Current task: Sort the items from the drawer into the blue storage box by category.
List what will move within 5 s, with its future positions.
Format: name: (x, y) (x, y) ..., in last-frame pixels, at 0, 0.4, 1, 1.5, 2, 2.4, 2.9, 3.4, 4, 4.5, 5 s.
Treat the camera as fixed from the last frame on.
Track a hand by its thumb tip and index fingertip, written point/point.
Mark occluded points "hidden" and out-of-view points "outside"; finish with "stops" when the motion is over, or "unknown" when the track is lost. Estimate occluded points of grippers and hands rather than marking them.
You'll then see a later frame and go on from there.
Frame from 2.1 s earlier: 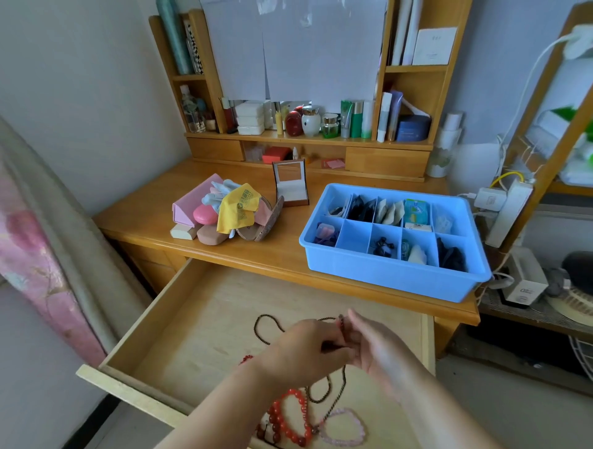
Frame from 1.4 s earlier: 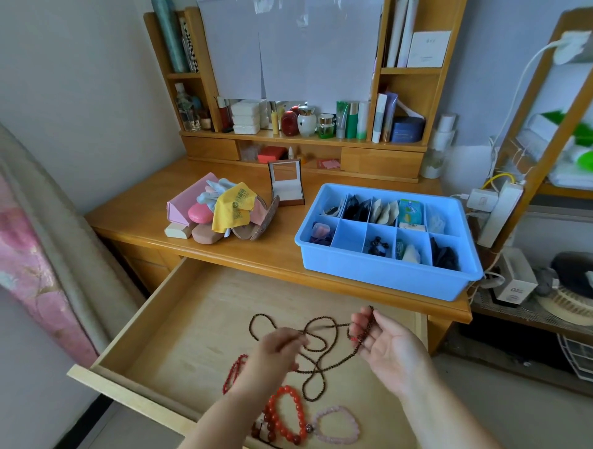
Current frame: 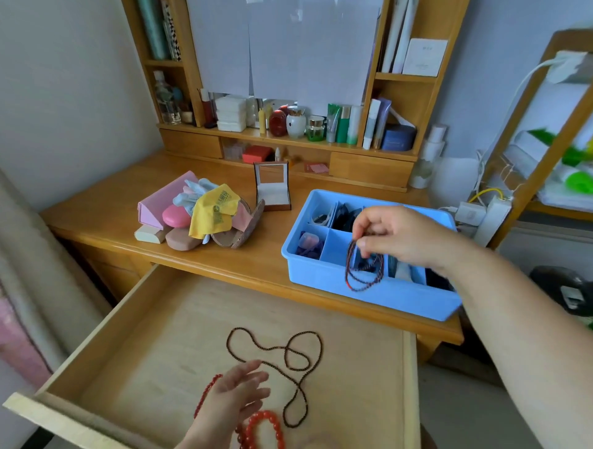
dark bead necklace with red accents: (363, 266) (345, 249) (337, 261) stops
long brown bead necklace: (287, 361) (287, 361) (287, 361) (279, 365) (297, 389) (286, 360) (297, 391) (293, 371) (322, 409) (306, 368) (322, 389)
left hand: (256, 381)/(260, 366) (240, 387)/(248, 374) (237, 389)/(247, 375) (243, 393)/(253, 380) (287, 348)/(298, 347) (181, 328)/(186, 323) (267, 349)/(255, 361) (202, 334)/(200, 339) (323, 349)/(326, 358) (226, 359)/(220, 365) (312, 341)/(315, 340)
right hand: (357, 243)/(355, 242) (348, 229)/(340, 229) (305, 281)/(303, 288) (296, 363)/(298, 360) (308, 328)/(301, 340) (366, 340)/(366, 338) (346, 326)/(338, 338) (351, 345)/(357, 358) (317, 331)/(305, 350) (360, 336)/(365, 348) (320, 333)/(318, 367)

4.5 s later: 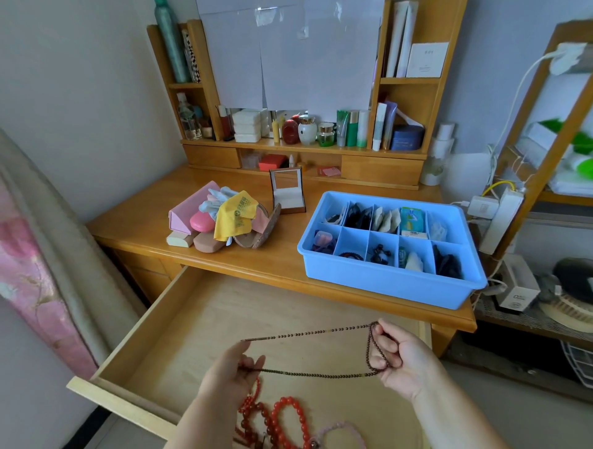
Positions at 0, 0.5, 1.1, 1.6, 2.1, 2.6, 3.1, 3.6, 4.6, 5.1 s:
long brown bead necklace: (324, 353) (338, 367) (349, 336) (333, 343) (334, 338) (354, 234) (352, 255) stops
long red bead necklace: (251, 398) (251, 398) (251, 398) (251, 398) (251, 398) (251, 398) (251, 398) (251, 398) (244, 386) (280, 365)
pale pink bead bracelet: (339, 436) (339, 436) (339, 436) (339, 436) (339, 436) (339, 436) (339, 436) (337, 433) (329, 406) (335, 408)
left hand: (252, 347)/(246, 352) (328, 326)/(331, 324) (342, 356)/(356, 355) (323, 338)/(326, 319) (326, 346)/(323, 333) (268, 365)/(270, 355) (264, 377)/(274, 366) (288, 386)/(300, 379) (229, 380)/(224, 369) (308, 334)/(310, 345)
right hand: (373, 322)/(378, 333) (335, 317)/(334, 348) (349, 308)/(331, 329) (338, 341)/(326, 335) (337, 329)/(336, 322) (355, 223)/(346, 220) (334, 283)/(336, 287) (338, 407)/(338, 410) (333, 396)/(331, 393) (299, 353)/(294, 346)

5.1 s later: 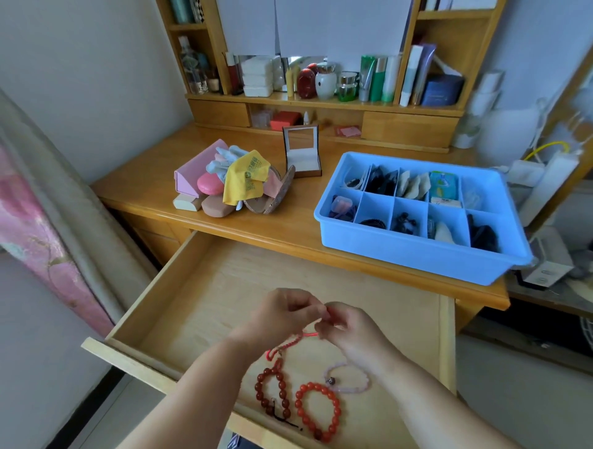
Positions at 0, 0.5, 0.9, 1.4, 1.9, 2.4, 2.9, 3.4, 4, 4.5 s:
long red bead necklace: (295, 340) (309, 306) (362, 344) (334, 323) (368, 360) (375, 315) (373, 348) (359, 336) (377, 207) (373, 192)
left hand: (324, 308)/(326, 319) (218, 259)/(229, 268) (349, 297)/(348, 315) (244, 276)/(247, 287) (366, 308)/(336, 317) (334, 343)/(356, 345) (353, 320)/(349, 296) (350, 329)/(345, 305) (295, 342)/(297, 328) (283, 343)/(287, 332)
right hand: (314, 326)/(308, 319) (390, 318)/(384, 318) (354, 297)/(344, 316) (403, 302)/(404, 321) (356, 301)/(357, 332) (385, 284)/(376, 283) (354, 342)/(359, 341) (351, 327)/(352, 331) (381, 196)/(374, 183) (374, 189)/(368, 182)

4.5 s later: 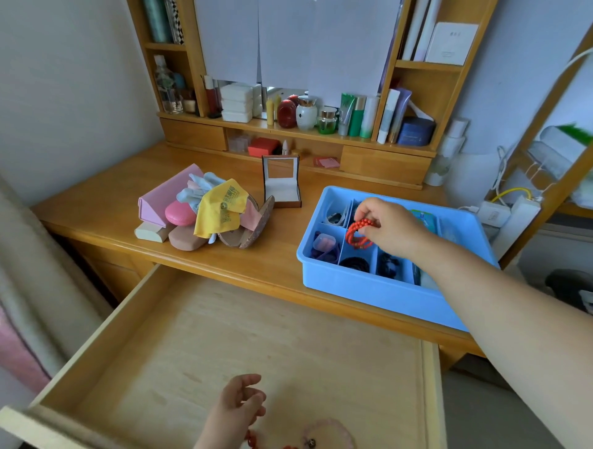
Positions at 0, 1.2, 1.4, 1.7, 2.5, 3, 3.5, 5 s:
long red bead necklace: (360, 233) (385, 205) stops
blue divided storage box: (394, 257) (397, 253) (397, 240) (390, 214) (392, 204) stops
brown jewelry box with window lid: (282, 182) (282, 182) (282, 182) (282, 182) (282, 182) hidden hidden (374, 258)
left hand: (258, 400)/(262, 385) (335, 291)/(332, 245) (346, 281)/(332, 231) (346, 241)/(337, 200) unknown
right hand: (360, 228)/(355, 222) (420, 307)/(421, 291) (416, 292)/(419, 273) (404, 254)/(410, 229) unknown

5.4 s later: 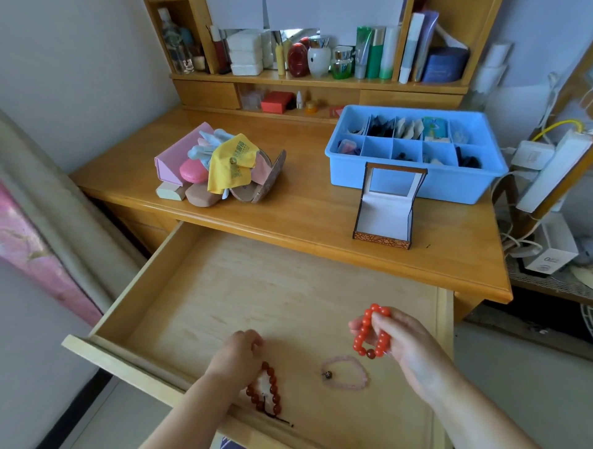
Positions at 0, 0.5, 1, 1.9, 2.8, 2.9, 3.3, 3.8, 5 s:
dark red bead bracelet: (264, 389) (320, 336) (331, 223) (395, 222) (386, 223) stops
orange bead bracelet: (372, 331) (388, 303) (395, 196) (393, 215) stops
pale pink bead bracelet: (346, 373) (346, 373) (346, 373) (346, 373) (346, 373) (346, 373) (346, 373) (382, 295) (386, 210)
left hand: (254, 352)/(263, 343) (315, 318)/(323, 317) (330, 192)/(344, 211) (403, 224)/(397, 217) (381, 224)/(386, 213) (365, 237)/(366, 236) (337, 363)/(332, 357) (364, 299)/(366, 281) (385, 250)/(382, 215)
right hand: (369, 316)/(359, 331) (406, 280)/(374, 274) (405, 198)/(386, 202) (407, 225)/(405, 207) (398, 226)/(395, 208) (409, 222)/(409, 205) (377, 331)/(372, 328) (392, 296)/(389, 287) (388, 223)/(389, 208)

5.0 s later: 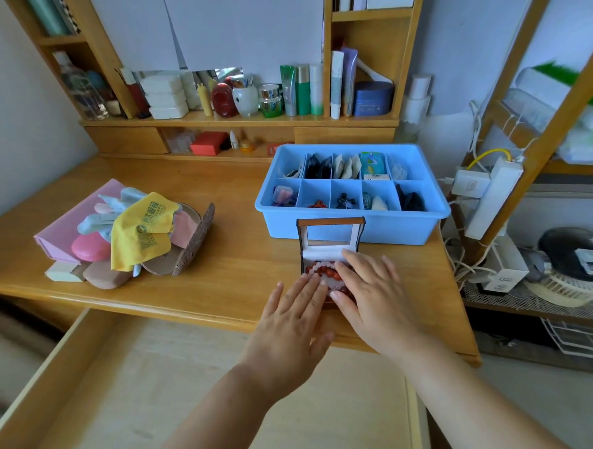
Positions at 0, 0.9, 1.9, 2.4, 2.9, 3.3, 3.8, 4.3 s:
dark red bead bracelet: (322, 272) (340, 319) outside hidden hidden hidden hidden hidden
orange bead bracelet: (331, 273) (343, 306) outside hidden hidden hidden hidden hidden
pale pink bead bracelet: (326, 277) (335, 307) outside hidden hidden hidden hidden hidden
brown jewelry box with window lid: (330, 257) (336, 288) outside (295, 448) (311, 403) (337, 231) (352, 177) (345, 176)
left hand: (332, 324)/(325, 277) (292, 290)/(288, 303) outside/(271, 356) outside outside/(265, 336) (336, 275)/(297, 192) (351, 194)/(326, 156) (334, 184)/(309, 146)
right hand: (333, 288)/(334, 263) (367, 271)/(314, 288) (356, 397)/(252, 425) (335, 384)/outside (345, 346)/(276, 371) (375, 259)/(361, 271) (352, 283)/(356, 290) (354, 289)/(355, 298)

